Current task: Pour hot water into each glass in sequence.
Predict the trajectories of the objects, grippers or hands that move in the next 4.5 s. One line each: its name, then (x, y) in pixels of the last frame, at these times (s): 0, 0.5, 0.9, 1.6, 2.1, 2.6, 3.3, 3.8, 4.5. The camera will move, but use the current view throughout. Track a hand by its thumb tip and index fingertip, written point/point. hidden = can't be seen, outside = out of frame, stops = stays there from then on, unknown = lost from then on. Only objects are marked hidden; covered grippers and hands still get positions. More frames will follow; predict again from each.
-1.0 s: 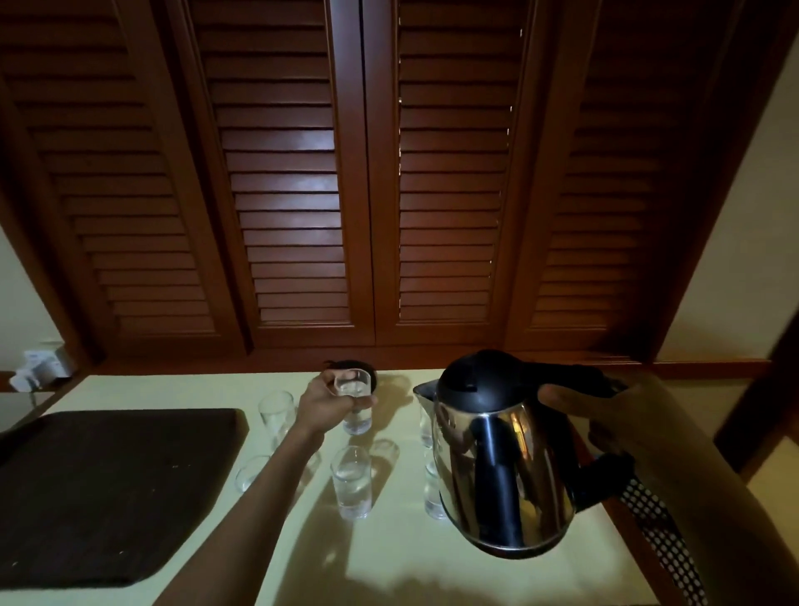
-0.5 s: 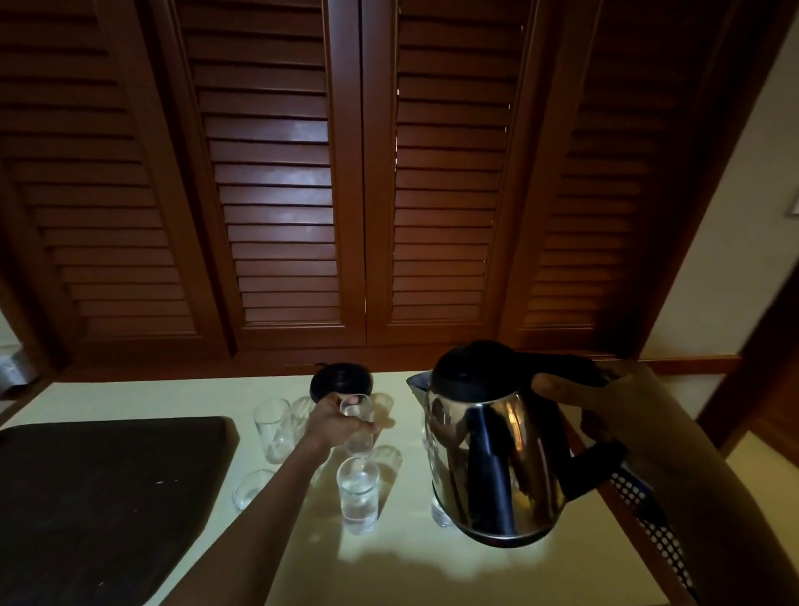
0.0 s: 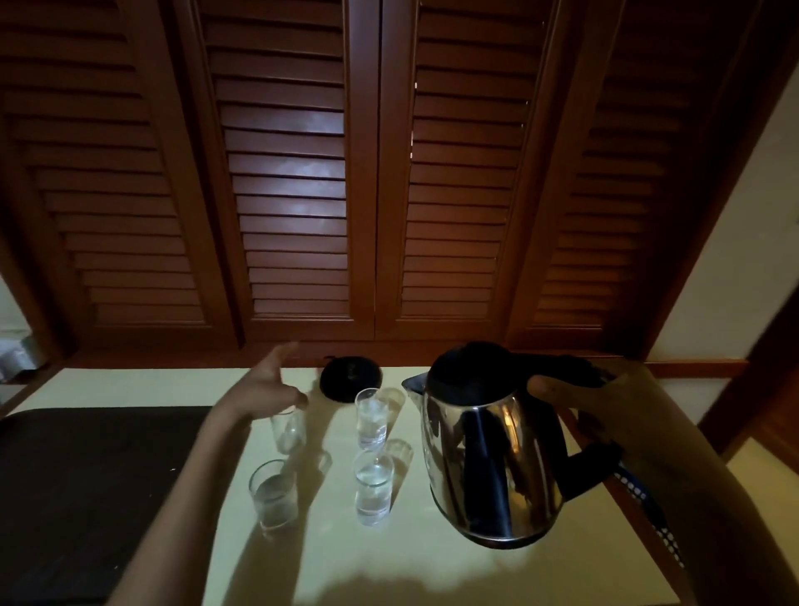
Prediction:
steel electric kettle with black handle: (491, 444) (444, 454) (450, 469) (481, 513) (487, 548) (491, 560) (490, 562) (490, 558) (479, 563)
clear drinking glass: (288, 426) (287, 420) (277, 383) (333, 485) (344, 528) (348, 550) (352, 562) (352, 560) (343, 566)
left hand: (306, 405)/(297, 347) (296, 434)/(292, 416) (299, 385)/(286, 360) (369, 514)/(346, 458) (380, 563)/(357, 505) (388, 589)/(365, 523) (388, 601)/(366, 534) (387, 600)/(368, 534) outside/(361, 537)
right hand: (539, 399)/(552, 395) (487, 392)/(506, 393) (490, 402)/(513, 393) (482, 444)/(493, 437) (449, 490)/(494, 475) (437, 506)/(488, 481) (424, 525)/(476, 479) (420, 529)/(472, 483) (409, 538)/(451, 470)

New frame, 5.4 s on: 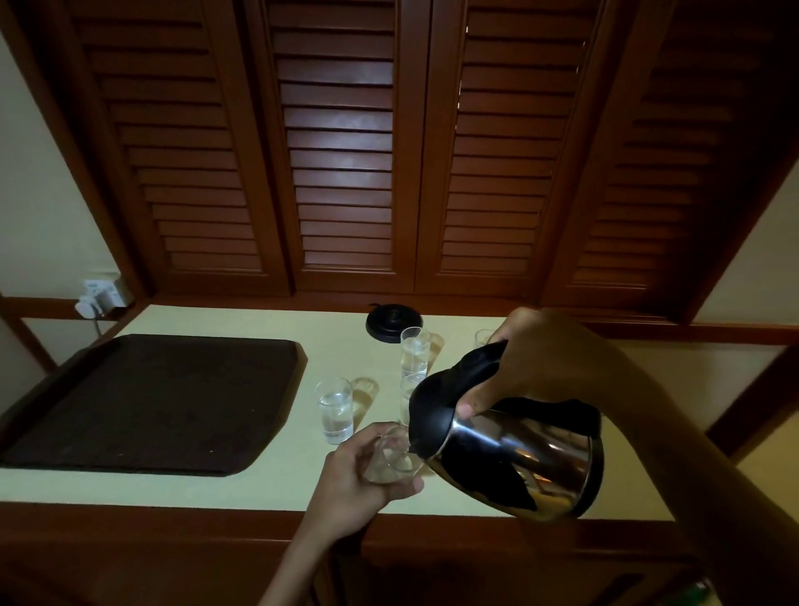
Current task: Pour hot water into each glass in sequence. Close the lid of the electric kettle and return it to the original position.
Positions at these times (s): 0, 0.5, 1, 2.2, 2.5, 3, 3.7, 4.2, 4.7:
steel electric kettle with black handle: (504, 441) (499, 439) (501, 439) (514, 382) (508, 371) (499, 367) (429, 242) (400, 277) (399, 287)
clear drinking glass: (393, 456) (392, 458) (391, 453) (351, 334) (350, 349) stops
left hand: (417, 491)/(404, 438) (416, 492)/(404, 440) (416, 488)/(403, 437) (368, 342)/(359, 318) (363, 354)/(351, 341) (349, 368)/(342, 333) (431, 200)/(430, 190) (397, 253)/(398, 248) (400, 259)/(401, 250)
right hand: (451, 407)/(493, 387) (447, 408)/(486, 390) (451, 406)/(496, 387) (538, 332)/(544, 316) (543, 324)/(559, 317) (535, 318)/(548, 323) (449, 212)/(459, 215) (414, 257)/(425, 256) (416, 268)/(428, 268)

